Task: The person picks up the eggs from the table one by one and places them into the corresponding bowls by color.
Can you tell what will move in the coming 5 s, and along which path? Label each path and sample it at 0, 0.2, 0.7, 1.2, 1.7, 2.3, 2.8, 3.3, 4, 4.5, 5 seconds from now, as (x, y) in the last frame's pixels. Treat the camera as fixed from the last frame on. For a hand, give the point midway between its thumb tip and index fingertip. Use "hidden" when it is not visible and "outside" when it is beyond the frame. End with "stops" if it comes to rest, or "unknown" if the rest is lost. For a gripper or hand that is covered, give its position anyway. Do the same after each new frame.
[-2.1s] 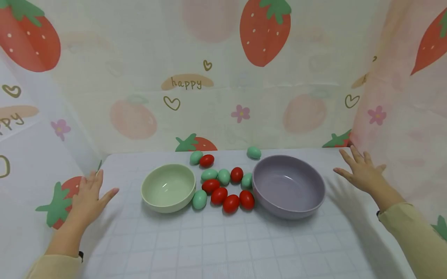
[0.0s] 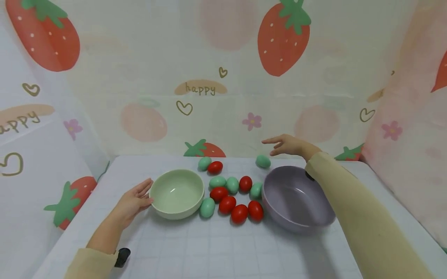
mint green egg: (263, 162) (263, 162) (263, 162) (264, 163) (266, 160) (269, 147) (262, 144) (248, 148) (225, 161) (206, 169) (193, 179)
right hand: (261, 148) (259, 152) (256, 157) (256, 162) (259, 158) (261, 146) (256, 142) (243, 145) (221, 156) (205, 166) (191, 174)

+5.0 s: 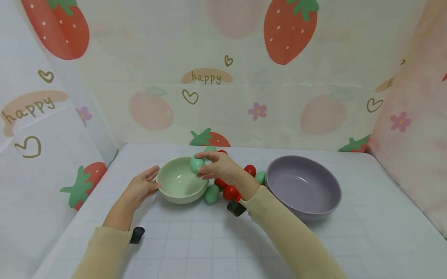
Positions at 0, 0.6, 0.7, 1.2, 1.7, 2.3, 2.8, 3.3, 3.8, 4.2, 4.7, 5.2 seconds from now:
mint green egg: (198, 165) (181, 176) (180, 178) (175, 187) (174, 188) (173, 184) stops
right hand: (196, 161) (180, 171) (178, 173) (173, 182) (172, 183) (178, 178) (187, 161) (195, 143) (204, 137) (205, 146) (204, 150) (205, 151)

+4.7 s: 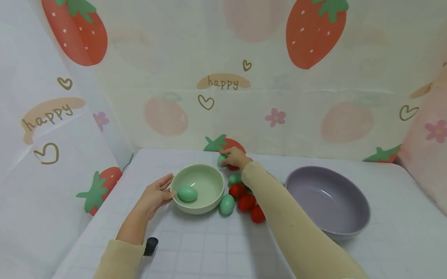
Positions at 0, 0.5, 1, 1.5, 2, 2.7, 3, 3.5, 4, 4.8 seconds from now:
mint green egg: (222, 160) (223, 162) (225, 153) (226, 149) (223, 156) (217, 171) (212, 178) (202, 183) (200, 183) (199, 186)
right hand: (218, 157) (219, 158) (221, 151) (221, 146) (218, 152) (212, 167) (207, 174) (199, 179) stops

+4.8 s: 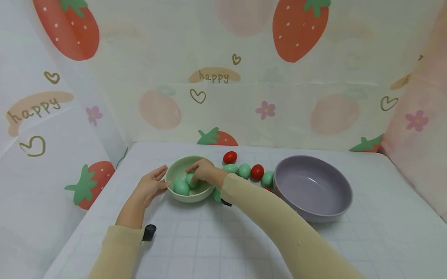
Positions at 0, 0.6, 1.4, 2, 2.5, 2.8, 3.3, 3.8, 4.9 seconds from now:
mint green egg: (217, 195) (217, 195) (217, 195) (217, 195) (220, 195) (220, 195) (219, 197) (218, 197) (222, 182)
right hand: (189, 174) (195, 169) (212, 165) (218, 181) (216, 192) (215, 194) (215, 193) (213, 194) (217, 177)

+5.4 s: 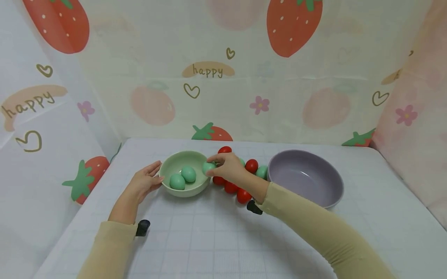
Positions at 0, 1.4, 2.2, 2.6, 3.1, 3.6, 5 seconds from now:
mint green egg: (210, 168) (191, 182) stops
right hand: (204, 164) (189, 176) (189, 177) (194, 167) (213, 145) (219, 156) (218, 159)

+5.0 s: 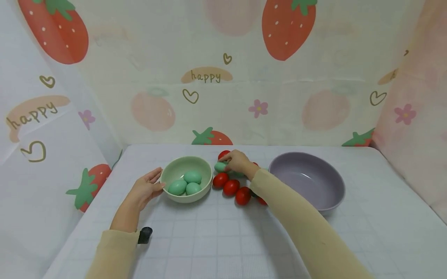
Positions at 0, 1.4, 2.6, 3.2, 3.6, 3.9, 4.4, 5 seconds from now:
mint green egg: (222, 167) (218, 159) (190, 181) (184, 187) (183, 188) stops
right hand: (219, 163) (217, 156) (190, 175) (184, 181) (183, 185) (185, 185) (196, 166) (229, 156)

